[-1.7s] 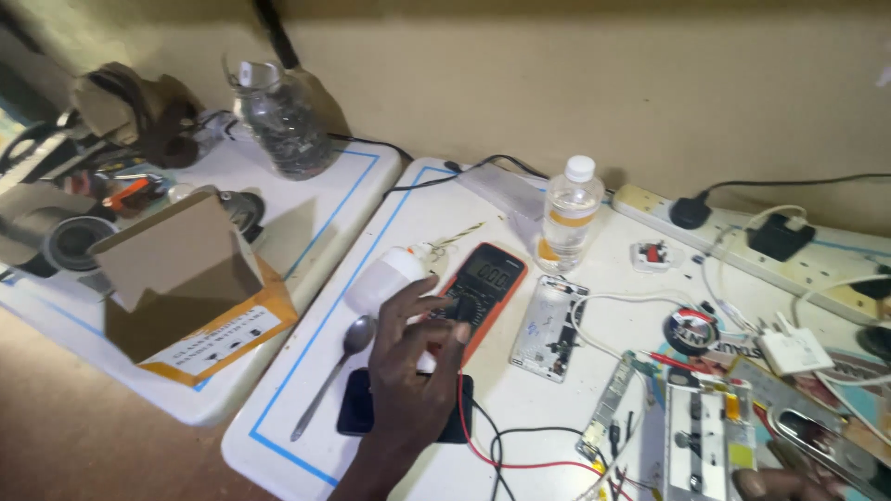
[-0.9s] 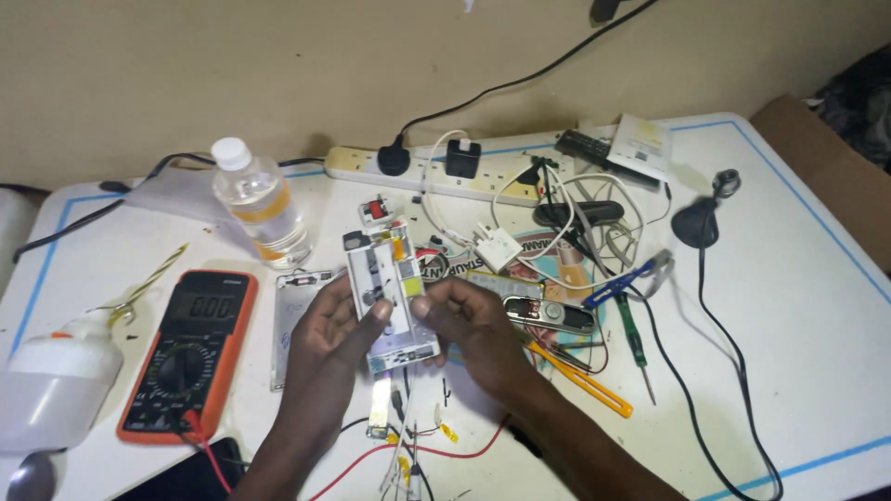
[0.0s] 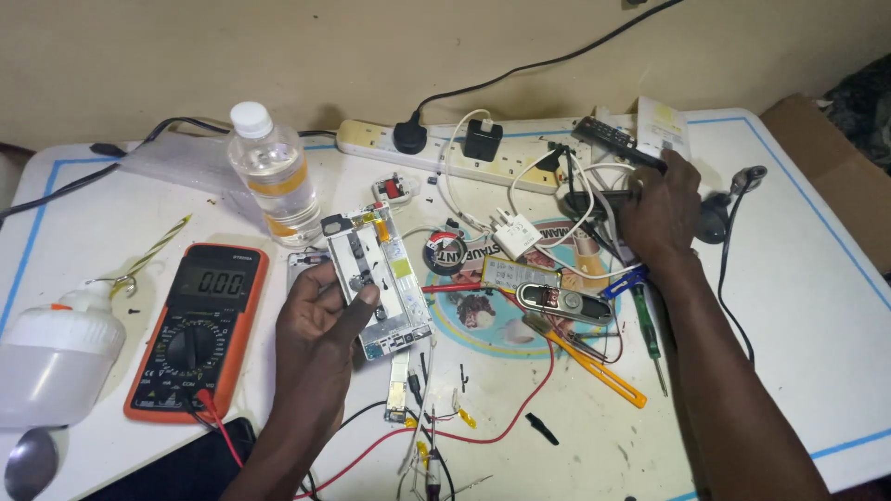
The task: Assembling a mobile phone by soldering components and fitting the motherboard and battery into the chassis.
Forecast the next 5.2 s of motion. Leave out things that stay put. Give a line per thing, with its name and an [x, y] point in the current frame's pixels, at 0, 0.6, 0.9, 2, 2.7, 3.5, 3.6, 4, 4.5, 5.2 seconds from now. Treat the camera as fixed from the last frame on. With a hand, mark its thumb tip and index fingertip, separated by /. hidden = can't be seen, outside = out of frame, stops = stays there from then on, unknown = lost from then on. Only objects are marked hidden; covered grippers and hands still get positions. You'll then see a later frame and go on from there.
white and silver phone chassis: [377, 283] [379, 286] [356, 281] [356, 314] [356, 326] [357, 334] [357, 334] [356, 333] [375, 341] [367, 344]
thin metal pin: hidden hidden hidden [437, 322] [434, 329] [423, 335] [424, 334] [427, 320] [425, 337] hidden
left hand: [374, 292]/[356, 261] [369, 295]/[357, 265] [341, 293]/[339, 263] [394, 340]/[370, 276] [396, 339]/[375, 296] [400, 344]/[379, 317] [399, 343]/[381, 317] [398, 340]/[377, 305] [402, 334]/[389, 300] [413, 336]/[391, 306]
right hand: [638, 198]/[635, 177] [592, 197]/[595, 176] [468, 330]/[465, 326] [459, 330]/[454, 313] [457, 338]/[452, 323] [435, 344]/[435, 331] [436, 342]/[436, 331] [445, 329]/[454, 319] [439, 337]/[441, 329] [430, 345]/[435, 325]

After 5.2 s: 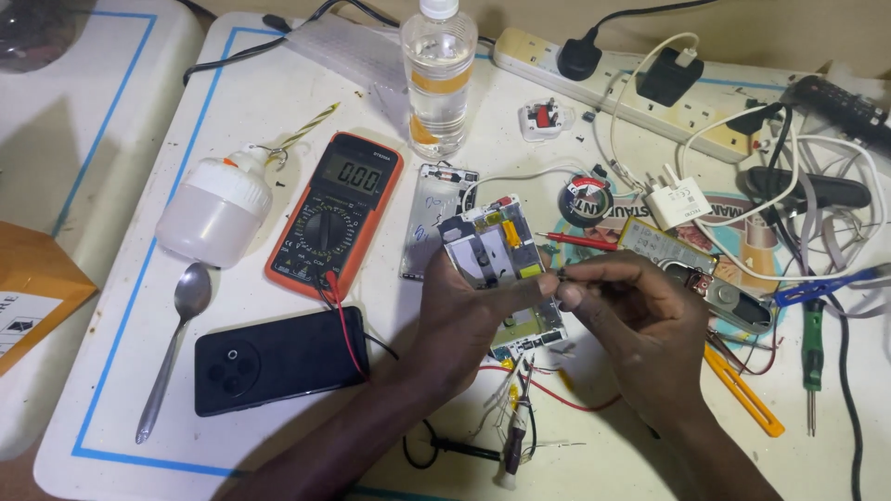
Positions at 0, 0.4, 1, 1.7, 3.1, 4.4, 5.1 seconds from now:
white and silver phone chassis: [503, 274] [506, 272] [494, 266] [498, 264] [488, 262] [458, 231] [476, 240]
long narrow phone motherboard: [506, 340] [506, 340] [506, 340] [506, 340] [506, 340] [505, 313] [666, 244]
thin metal pin: hidden hidden [561, 289] [558, 287] [576, 310] hidden hidden
left hand: [558, 280]/[537, 241] [551, 275]/[531, 239] [534, 277]/[513, 241] [543, 288]/[517, 246] [526, 290]/[501, 231] [501, 254]/[440, 157] [489, 240]/[466, 179]
right hand: [565, 294]/[575, 276] [581, 286]/[582, 280] [569, 294]/[583, 298] [565, 301]/[569, 295] [566, 315]/[568, 302] [558, 289]/[523, 264] [641, 256]/[668, 236]

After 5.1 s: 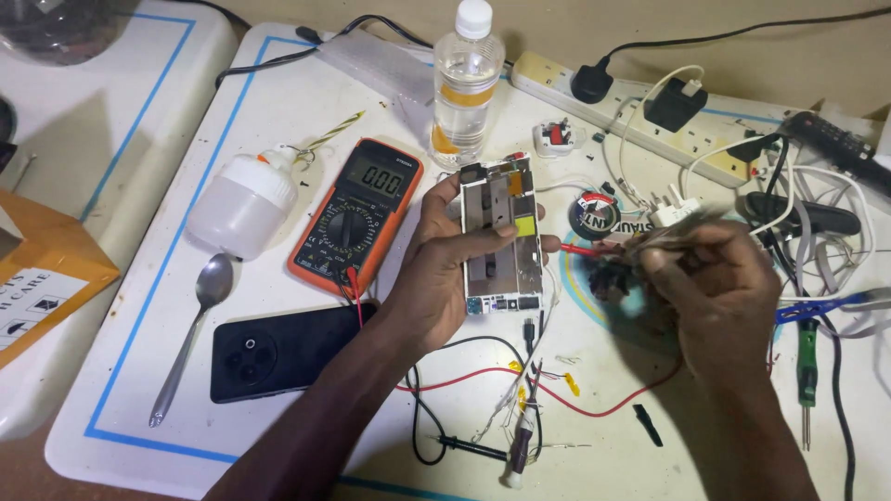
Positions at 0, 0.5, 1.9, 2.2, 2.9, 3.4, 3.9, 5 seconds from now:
white and silver phone chassis: [500, 235] [542, 259] [539, 256] [551, 250] [571, 274] [567, 265] [556, 254] [565, 270]
long narrow phone motherboard: [675, 248] [717, 219] [694, 239] [694, 238] [623, 266] [624, 305] [627, 302] [647, 270]
left hand: [514, 234]/[492, 179] [567, 300]/[531, 175] [558, 303]/[536, 210] [560, 296]/[546, 208] [570, 254]/[585, 221] [559, 242]/[554, 211] [547, 234]/[537, 201] [557, 249]/[558, 223]
right hand: [651, 259]/[676, 241] [685, 261]/[766, 162] [680, 252]/[738, 167] [687, 252]/[741, 168] [639, 267]/[679, 205] [678, 311]/[698, 286] [692, 322]/[712, 302] [666, 284]/[655, 246]

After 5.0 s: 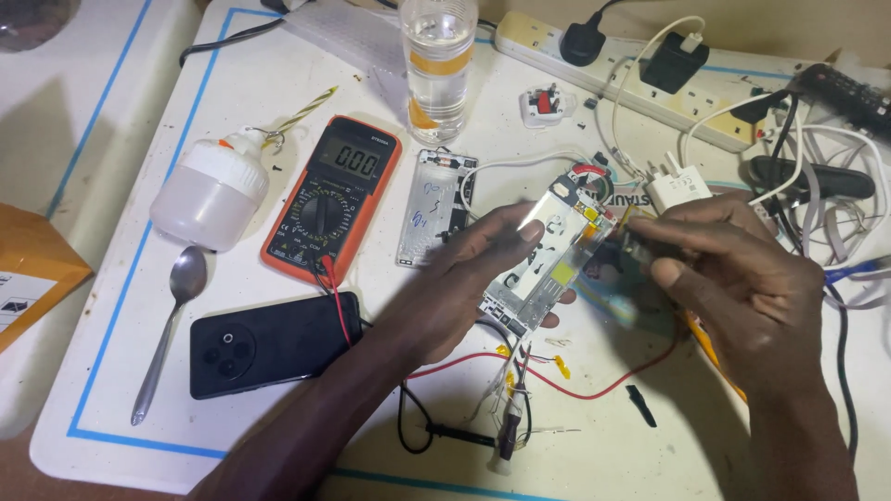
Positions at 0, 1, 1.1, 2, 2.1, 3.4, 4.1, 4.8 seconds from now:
white and silver phone chassis: [548, 255] [562, 284] [563, 284] [559, 286] [558, 287] [559, 288] [553, 265] [566, 262]
long narrow phone motherboard: [635, 253] [553, 333] [552, 333] [534, 344] [533, 345] [580, 302] [578, 276] [587, 270]
left hand: [536, 234]/[541, 203] [542, 228]/[563, 233] [546, 230]/[563, 235] [561, 247]/[561, 286] [562, 248]/[566, 286] [562, 265]/[571, 255] [563, 330]/[556, 220] [543, 246]/[566, 221]
right hand: [657, 267]/[645, 226] [587, 327]/[552, 345] [584, 328]/[550, 349] [550, 337]/[546, 356] [550, 339]/[543, 356] [593, 323]/[589, 316] [596, 303]/[566, 291] [578, 315]/[560, 301]

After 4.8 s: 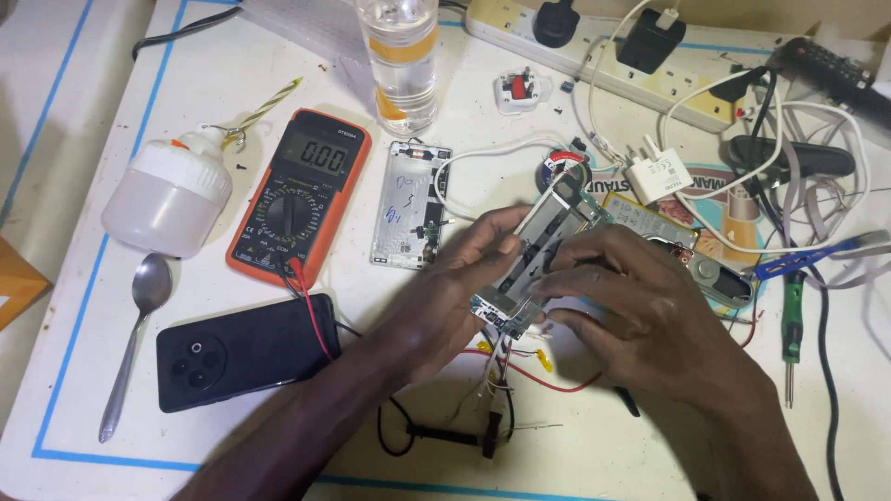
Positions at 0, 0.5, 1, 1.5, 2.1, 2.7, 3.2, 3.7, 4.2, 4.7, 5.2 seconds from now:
white and silver phone chassis: [540, 256] [524, 241] [514, 238] [519, 242] [534, 251] [534, 258] [534, 251] [542, 272] [539, 276] [536, 283] [544, 283]
long narrow phone motherboard: [561, 264] [551, 247] [565, 232] [725, 215] [566, 281] [784, 217] [620, 234] [538, 300] [534, 305] stops
left hand: [515, 241]/[540, 212] [496, 227]/[522, 195] [493, 228]/[504, 183] [521, 289]/[519, 194] [502, 322]/[531, 200] [515, 299]/[522, 235] [518, 249]/[525, 217] [510, 226]/[520, 272] [507, 227]/[552, 252] [509, 231]/[556, 252] [515, 235]/[554, 258]
right hand: [554, 311]/[535, 298] [518, 342]/[501, 329] [563, 309]/[554, 313] [743, 232]/[774, 201] [584, 281]/[575, 287] [755, 194]/[805, 180] [626, 260]/[622, 233] [566, 295]/[537, 292] [556, 295]/[527, 292] [559, 296]/[525, 304] [545, 310]/[528, 305]

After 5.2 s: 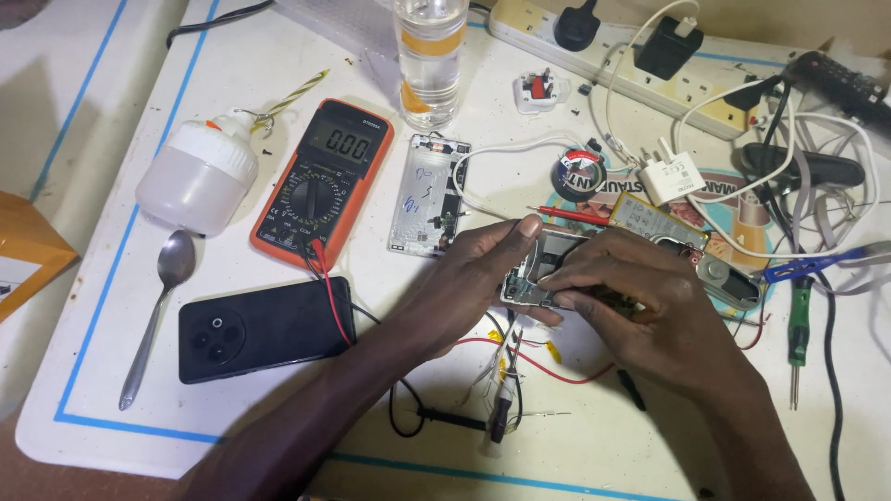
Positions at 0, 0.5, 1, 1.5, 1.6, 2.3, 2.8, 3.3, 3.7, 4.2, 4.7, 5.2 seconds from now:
white and silver phone chassis: [561, 269] [560, 269] [552, 269] [553, 269] [559, 266] [559, 224] [557, 263] [561, 268] [562, 285] [560, 263] [547, 258] [492, 210]
long narrow phone motherboard: [548, 294] [545, 295] [547, 297] [549, 297] [545, 292] [568, 248] [582, 270] [587, 276] [588, 293] [584, 271] [578, 256] [522, 207]
left hand: [536, 220]/[570, 247] [539, 221]/[572, 243] [535, 222]/[559, 261] [535, 225]/[563, 251] [534, 225]/[566, 224] [524, 209]/[535, 185] [571, 297]/[569, 239] [576, 303]/[574, 245] [580, 315]/[583, 252] [580, 300]/[570, 231] [577, 290]/[560, 212] [534, 233]/[496, 173]
right hand: [561, 295]/[544, 290] [563, 294]/[547, 292] [530, 309]/[526, 280] [535, 313]/[523, 288] [562, 297]/[550, 277] [644, 236]/[653, 175] [614, 254]/[618, 216] [622, 246]/[619, 233] [610, 244]/[608, 243] [613, 258]/[621, 239] [620, 249]/[609, 236] [547, 280]/[552, 267]

